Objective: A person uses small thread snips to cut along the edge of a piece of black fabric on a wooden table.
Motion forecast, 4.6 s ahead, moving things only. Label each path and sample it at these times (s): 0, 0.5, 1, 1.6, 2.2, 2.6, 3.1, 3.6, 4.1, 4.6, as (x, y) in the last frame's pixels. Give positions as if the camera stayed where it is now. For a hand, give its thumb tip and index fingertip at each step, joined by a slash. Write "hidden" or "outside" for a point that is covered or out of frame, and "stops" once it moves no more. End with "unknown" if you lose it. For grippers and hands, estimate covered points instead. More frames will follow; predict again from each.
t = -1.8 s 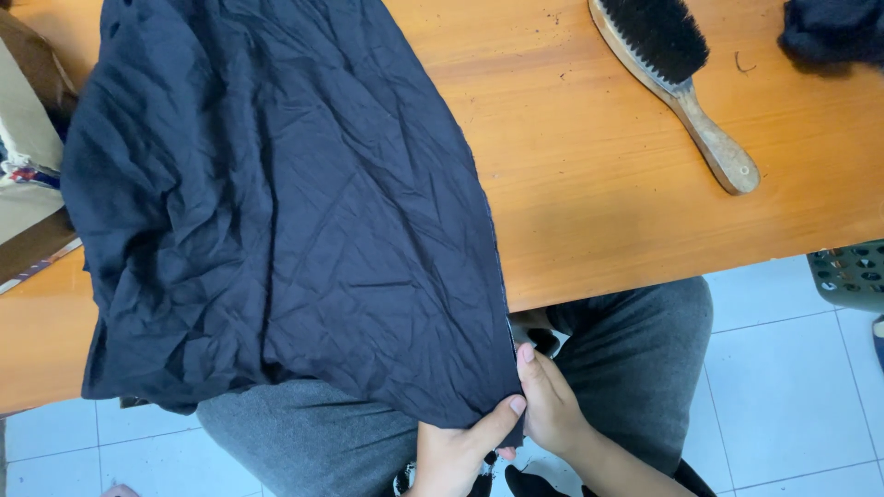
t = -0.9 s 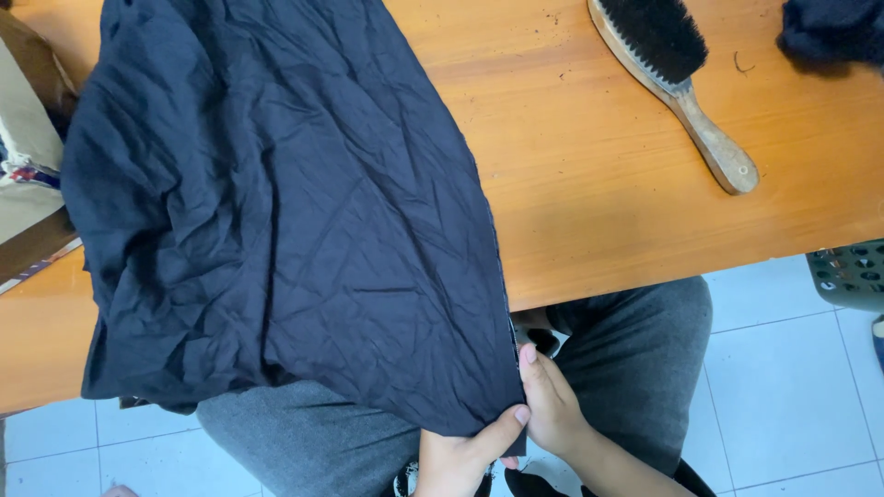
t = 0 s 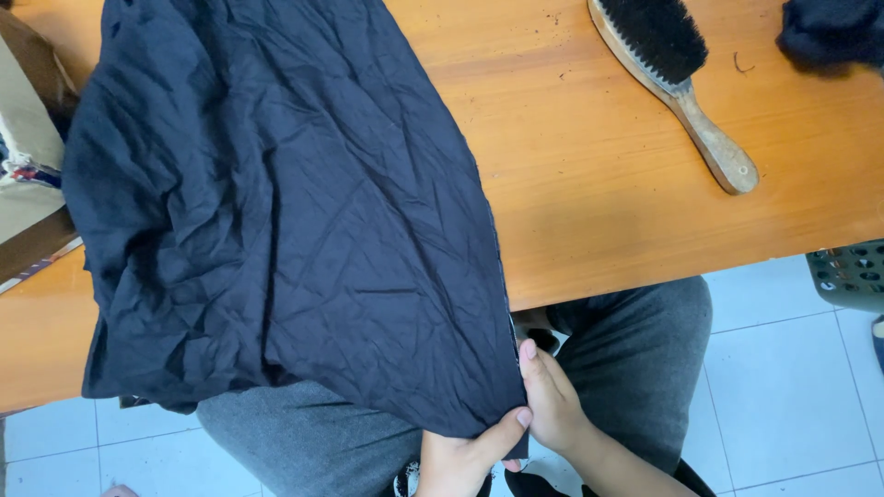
left hand: (527, 413)/(514, 372) (525, 415)/(516, 375) (529, 419)/(521, 392) (531, 425)/(510, 378) (531, 429)/(509, 378) (535, 437)/(508, 383) (533, 436)/(501, 380) (534, 436)/(516, 384) stops
right hand: (528, 338)/(471, 346) (528, 337)/(468, 333) (532, 336)/(474, 335) (525, 335)/(471, 331) (528, 335)/(474, 338) (526, 334)/(476, 333) (524, 334)/(480, 324) (529, 338)/(476, 332) (521, 334)/(467, 329) (529, 333)/(476, 338)

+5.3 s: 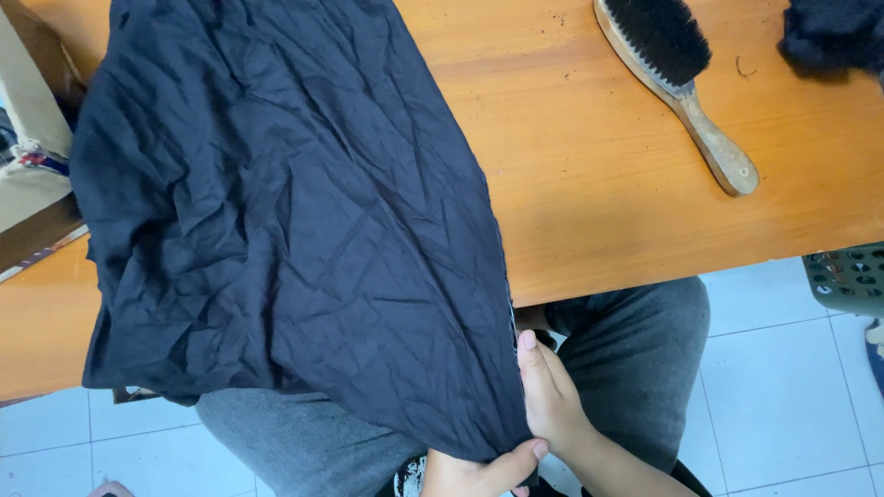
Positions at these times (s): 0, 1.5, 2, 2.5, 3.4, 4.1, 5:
large black fabric piece: (298, 222) (301, 224) (299, 226) (298, 218) (303, 211) (305, 196) (295, 201)
small thread snips: (515, 340) (516, 341) (515, 341) (579, 327) (597, 351) (560, 348) (560, 381)
left hand: (547, 444)/(513, 384) (548, 452)/(501, 375) (543, 450)/(512, 376) (539, 441)/(492, 385) (499, 415)/(458, 375) (480, 391)/(500, 379) (496, 357)/(496, 369)
right hand: (527, 329)/(474, 338) (529, 332)/(484, 329) (530, 330)/(490, 314) (522, 334)/(557, 342) (558, 331)/(576, 361) (548, 334)/(516, 354) (529, 398)/(544, 401)

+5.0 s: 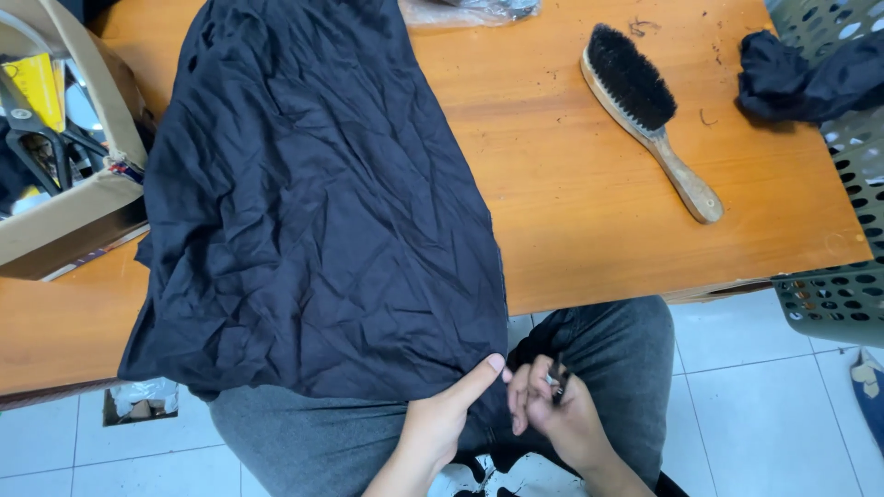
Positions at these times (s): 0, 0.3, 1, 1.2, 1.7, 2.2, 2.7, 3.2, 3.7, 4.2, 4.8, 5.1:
small thread snips: (555, 381) (528, 380) (528, 378) (527, 378) (532, 389) (530, 377) stops
left hand: (497, 359)/(497, 370) (501, 354)/(474, 321) (523, 359)/(523, 399) (516, 360)/(510, 359) (516, 361)/(491, 330) (517, 363)/(504, 344) (518, 365)/(504, 336) (517, 364)/(505, 340) (520, 368)/(503, 336) (516, 369)/(500, 338) (520, 373)/(502, 341) (522, 375)/(504, 341)
right hand: (527, 395)/(541, 401) (535, 366)/(507, 380) (532, 352)/(500, 382) (532, 353)/(499, 378) (537, 355)/(506, 390) (539, 353)/(510, 392) (538, 352)/(505, 386) (537, 352)/(509, 389) (537, 352)/(524, 395) (539, 355)/(510, 393) (539, 353)/(520, 394) (538, 351)/(491, 364)

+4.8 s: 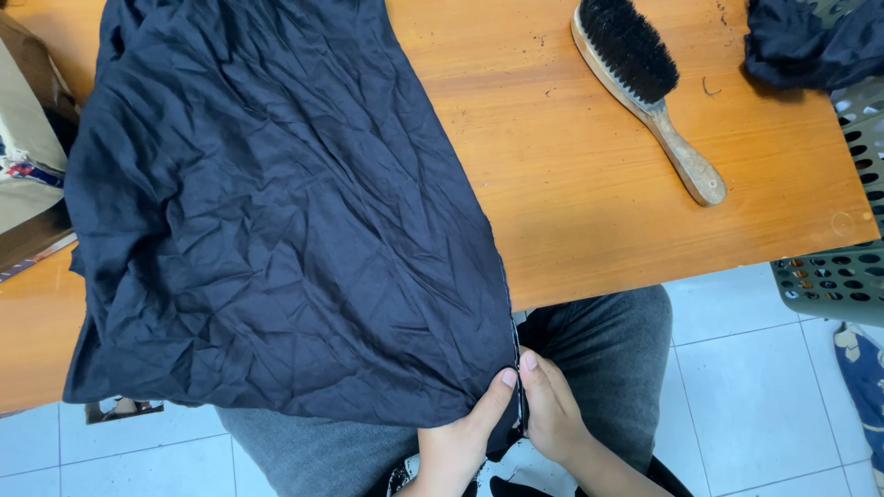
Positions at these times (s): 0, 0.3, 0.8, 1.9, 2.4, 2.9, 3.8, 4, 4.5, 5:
right hand: (527, 351)/(508, 394) (525, 350)/(476, 363) (526, 351)/(474, 356) (526, 346)/(475, 346) (528, 347)/(477, 346) (529, 349)/(474, 350) (526, 346)/(473, 349) (524, 344)/(471, 346) (528, 346)/(477, 347) (524, 343)/(476, 351)

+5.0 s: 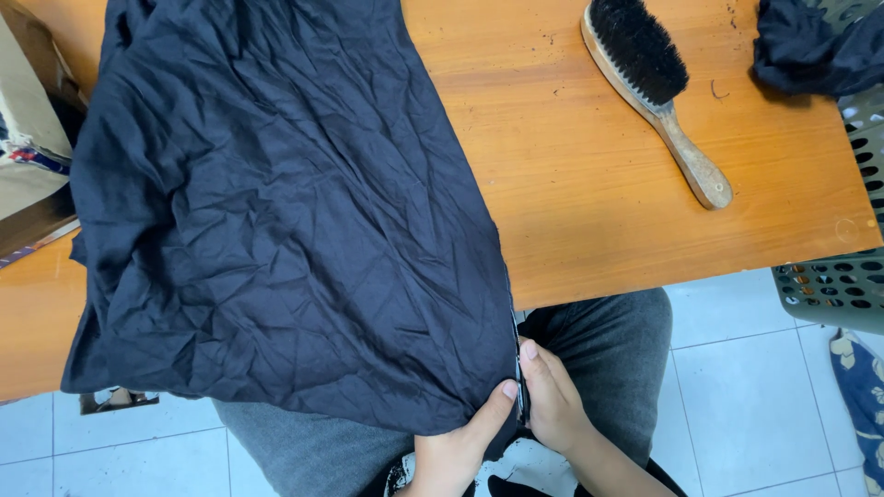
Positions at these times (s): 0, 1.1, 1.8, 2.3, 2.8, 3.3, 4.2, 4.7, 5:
left hand: (510, 387)/(489, 345) (512, 392)/(487, 345) (513, 392)/(488, 344) (511, 392)/(484, 344) (512, 393)/(484, 345) (509, 393)/(484, 344) (508, 397)/(474, 346) stops
right hand: (526, 342)/(477, 349) (529, 334)/(473, 334) (530, 335)/(472, 336) (530, 332)/(472, 334) (527, 333)/(471, 335) (530, 336)/(474, 341) (528, 325)/(486, 364) (526, 326)/(478, 351) (528, 326)/(510, 381)

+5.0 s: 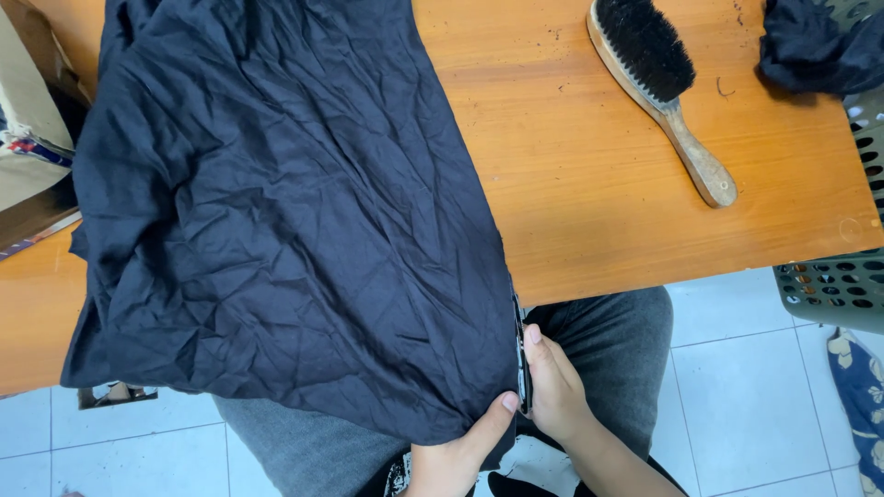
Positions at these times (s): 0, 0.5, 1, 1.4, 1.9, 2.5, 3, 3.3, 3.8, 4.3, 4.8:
right hand: (531, 324)/(513, 379) (533, 324)/(482, 349) (532, 324)/(498, 369) (534, 326)/(480, 338) (534, 326)/(481, 323) (536, 327)/(483, 322) (537, 334)/(478, 332) (536, 332)/(482, 328) stops

